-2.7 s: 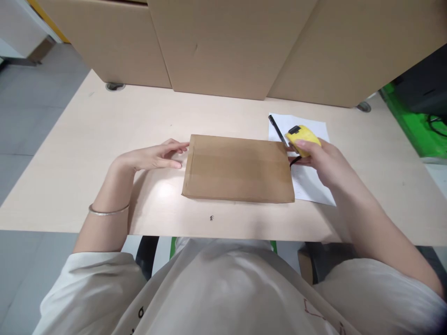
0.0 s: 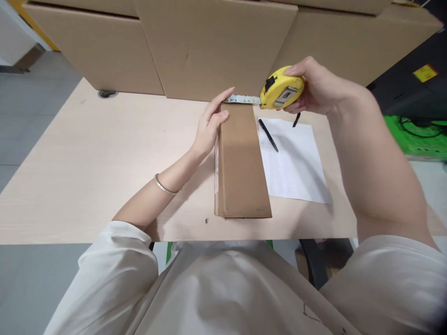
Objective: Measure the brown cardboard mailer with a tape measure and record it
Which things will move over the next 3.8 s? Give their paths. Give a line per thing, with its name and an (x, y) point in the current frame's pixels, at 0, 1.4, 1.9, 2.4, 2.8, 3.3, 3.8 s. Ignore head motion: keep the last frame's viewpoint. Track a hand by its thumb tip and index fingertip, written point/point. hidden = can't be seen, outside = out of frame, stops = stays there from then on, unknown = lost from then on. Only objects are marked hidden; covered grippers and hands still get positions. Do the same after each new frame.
brown cardboard mailer: (242, 159) (216, 173) (235, 179) stops
yellow tape measure: (282, 89) (255, 98) (208, 122) (255, 122) (275, 123) (276, 123) (270, 126)
left hand: (226, 111)/(234, 88) (199, 146)/(192, 124) (208, 149)/(197, 126) (209, 148)/(206, 123) (209, 148)/(208, 124) stops
right hand: (278, 72)/(272, 85) (252, 80)/(253, 95) (199, 113)/(210, 122) (245, 115)/(253, 124) (268, 111)/(270, 125) (272, 116)/(274, 124) (266, 117)/(271, 127)

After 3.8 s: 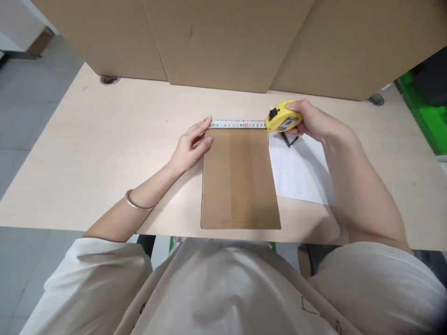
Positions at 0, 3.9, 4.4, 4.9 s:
yellow tape measure: (284, 117) hidden (306, 133) (289, 127)
left hand: (211, 141)/(213, 118) (197, 153)/(190, 120) (195, 154)/(187, 120) (195, 154)/(186, 119)

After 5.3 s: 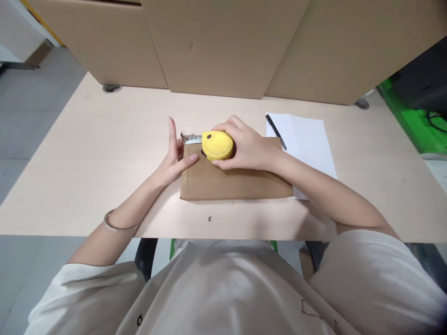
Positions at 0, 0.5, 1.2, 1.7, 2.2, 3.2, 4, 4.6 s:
black pen: (276, 131) (276, 131) (304, 113) (303, 114) (305, 110) (302, 115) stops
left hand: (197, 156)/(170, 117) (199, 162)/(188, 127) (197, 161)/(188, 126) (197, 162)/(190, 126) (195, 165)/(188, 127) stops
right hand: (216, 162)/(211, 138) (274, 111)/(276, 116) (264, 128)/(279, 122) (266, 130)/(279, 124) (266, 119)/(281, 120) (267, 129)/(281, 122) (267, 129)/(280, 125) (269, 129)/(281, 126)

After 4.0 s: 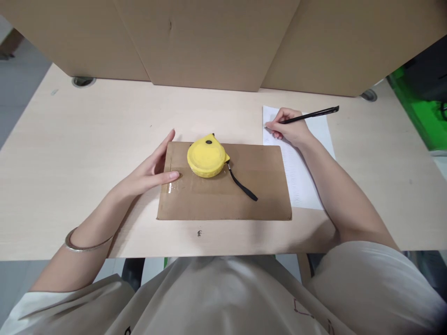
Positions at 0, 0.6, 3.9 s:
brown cardboard mailer: (224, 181) (224, 181) (236, 170)
black pen: (302, 117) (306, 116) (284, 134)
left hand: (181, 175)/(174, 128) (181, 175)/(174, 130) (220, 111)/(214, 80)

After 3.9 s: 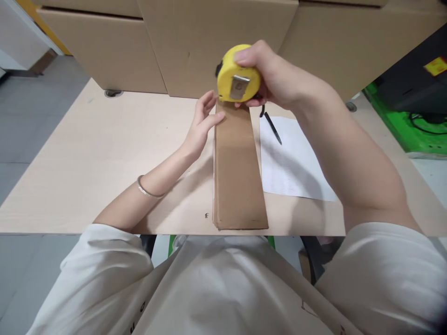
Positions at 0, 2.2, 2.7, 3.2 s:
brown cardboard mailer: (237, 163) hidden (204, 173) (237, 187)
yellow tape measure: hidden (256, 80) (270, 91) (213, 121)

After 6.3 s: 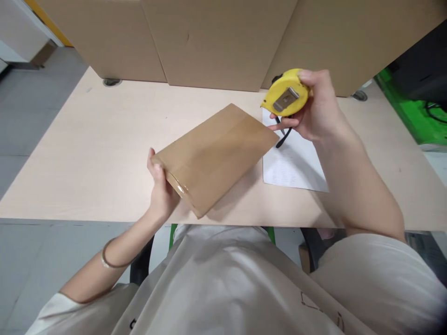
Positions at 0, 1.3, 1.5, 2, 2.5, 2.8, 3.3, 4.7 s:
brown cardboard mailer: (215, 157) (233, 156) stops
yellow tape measure: (286, 94) (218, 111) (209, 113) (320, 120) (301, 123) (301, 113) (213, 132) (212, 135)
black pen: (278, 122) (278, 122) (278, 122) (278, 122) (278, 122) (278, 122) (278, 122) (295, 99)
left hand: (152, 165)/(149, 143) (200, 138)/(198, 118) (199, 138)/(190, 108) (199, 137)/(196, 115) (200, 136)/(194, 114) (199, 136)/(194, 114) (196, 142)/(179, 106) (193, 147)/(191, 120)

